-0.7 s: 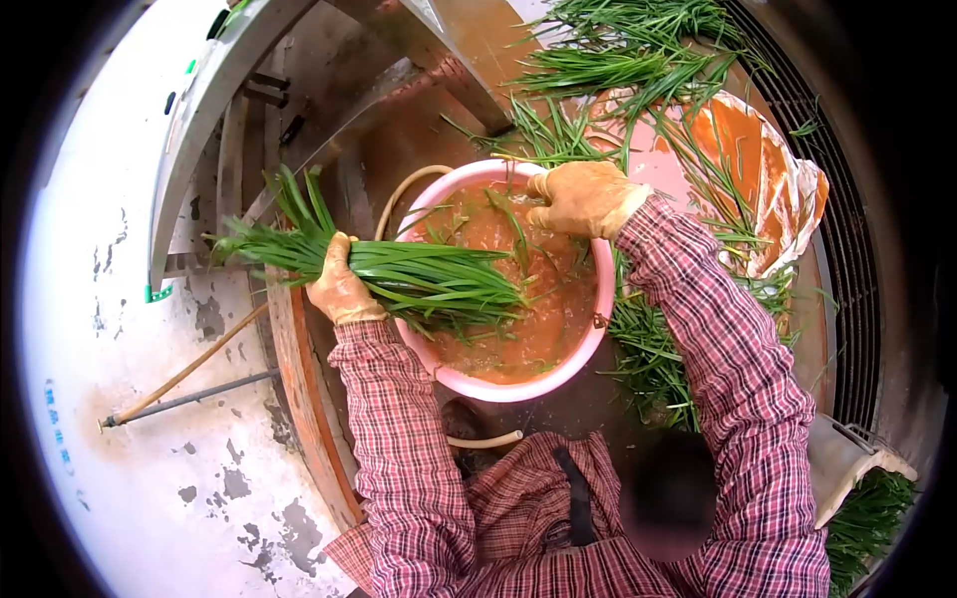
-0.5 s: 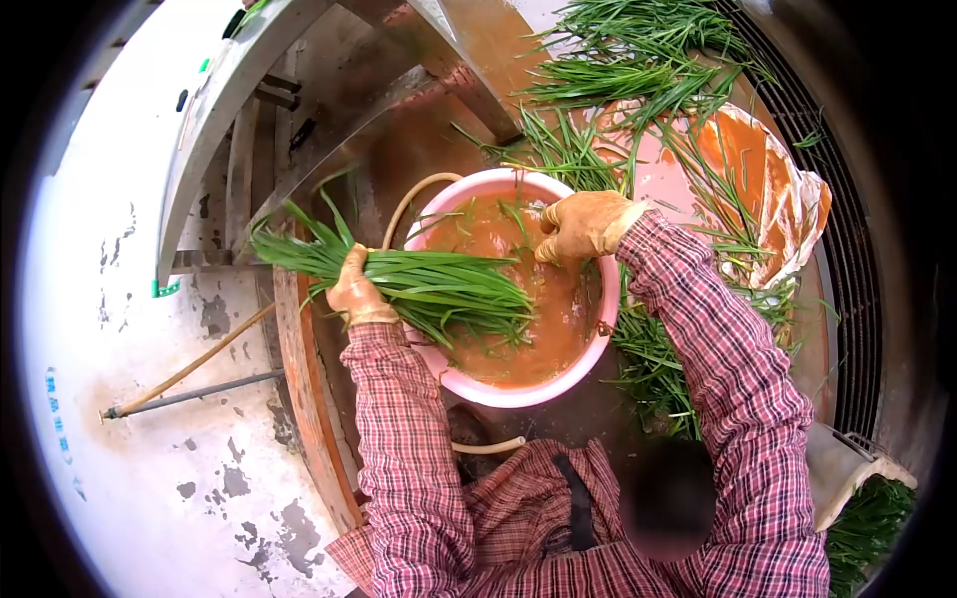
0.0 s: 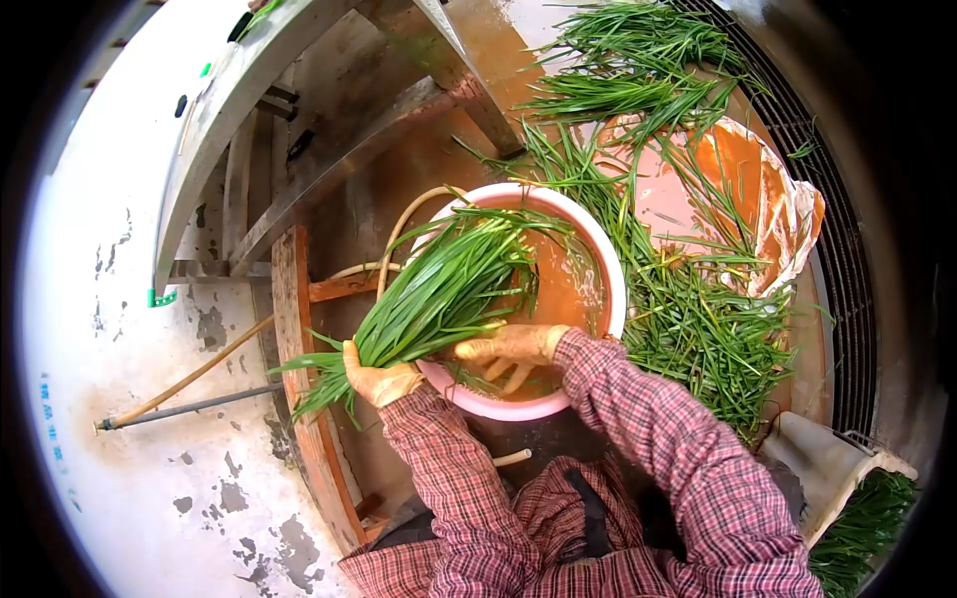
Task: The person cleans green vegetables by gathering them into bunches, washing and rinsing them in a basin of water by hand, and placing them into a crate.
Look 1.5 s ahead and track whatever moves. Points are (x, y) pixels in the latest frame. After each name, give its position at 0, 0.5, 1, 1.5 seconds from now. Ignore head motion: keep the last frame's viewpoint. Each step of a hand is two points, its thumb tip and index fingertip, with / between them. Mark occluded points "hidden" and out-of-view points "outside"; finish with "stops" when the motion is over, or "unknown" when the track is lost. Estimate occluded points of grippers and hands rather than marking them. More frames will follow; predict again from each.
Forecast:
bunch of long green chives: (423, 303) (428, 341) (420, 344) (374, 342)
left hand: (343, 341)/(360, 325) (359, 381)/(372, 367) (331, 386)/(340, 376) (274, 362)/(293, 352)
right hand: (466, 342)/(472, 341) (495, 264)/(481, 261) (519, 250)/(499, 247) (536, 252)/(556, 256)

